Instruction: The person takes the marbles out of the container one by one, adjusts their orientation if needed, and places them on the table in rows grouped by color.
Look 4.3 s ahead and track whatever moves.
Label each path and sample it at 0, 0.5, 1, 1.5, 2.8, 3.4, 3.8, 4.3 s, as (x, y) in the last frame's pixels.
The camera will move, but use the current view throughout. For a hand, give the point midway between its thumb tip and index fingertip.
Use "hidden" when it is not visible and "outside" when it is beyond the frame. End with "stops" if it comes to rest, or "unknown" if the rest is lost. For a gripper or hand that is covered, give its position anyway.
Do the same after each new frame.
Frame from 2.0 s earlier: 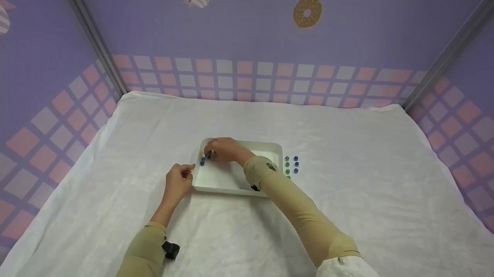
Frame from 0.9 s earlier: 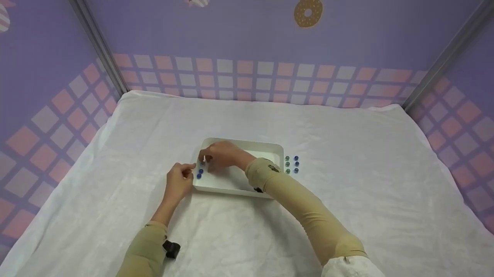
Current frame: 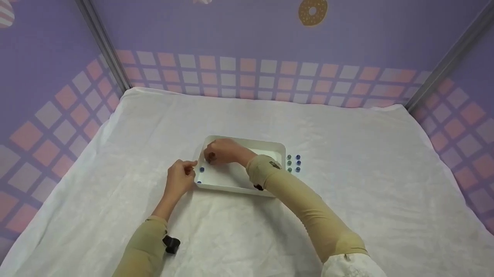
blue glass marble: (209, 160) (221, 155) (244, 155) (268, 151) (295, 156) (303, 162) (303, 166) (305, 169)
right hand: (206, 158) (218, 151) (240, 152) (264, 147) (291, 153) (299, 158) (301, 162) (301, 166)

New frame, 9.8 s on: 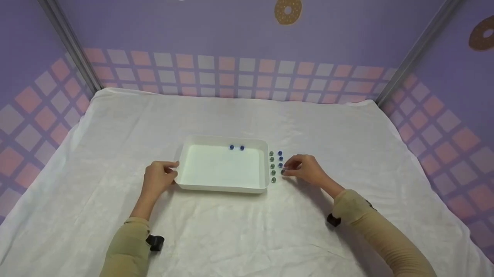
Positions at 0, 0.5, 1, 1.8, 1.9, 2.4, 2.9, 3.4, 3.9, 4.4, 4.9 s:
right hand: (281, 167) (280, 170) (281, 169) (285, 158) (285, 156) (283, 149) (274, 141) (262, 136) (257, 136) (256, 139) (257, 135)

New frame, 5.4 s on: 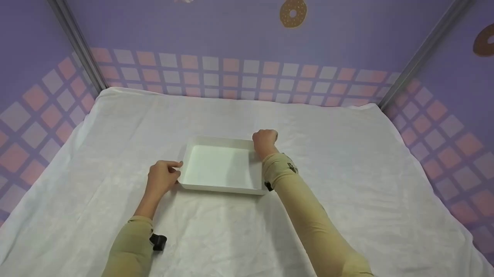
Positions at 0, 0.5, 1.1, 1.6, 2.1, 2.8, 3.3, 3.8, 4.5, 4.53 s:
blue glass marble: hidden hidden hidden (266, 145) (273, 148) (285, 160) (289, 170) (288, 179) stops
right hand: (258, 140) (259, 141) (261, 142) (264, 142) (271, 145) (284, 157) (287, 168) (285, 176) stops

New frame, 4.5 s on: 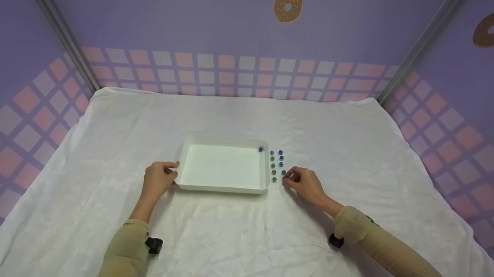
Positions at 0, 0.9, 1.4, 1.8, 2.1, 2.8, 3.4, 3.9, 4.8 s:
right hand: (282, 177) (282, 177) (282, 177) (282, 177) (282, 177) (282, 178) (282, 179) (284, 179) (288, 161)

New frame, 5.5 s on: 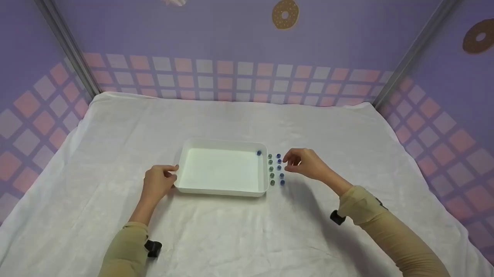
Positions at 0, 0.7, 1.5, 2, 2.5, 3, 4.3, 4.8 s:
right hand: (281, 163) (275, 145) (267, 132) (260, 132) (259, 135) (258, 137) (254, 138) (254, 145)

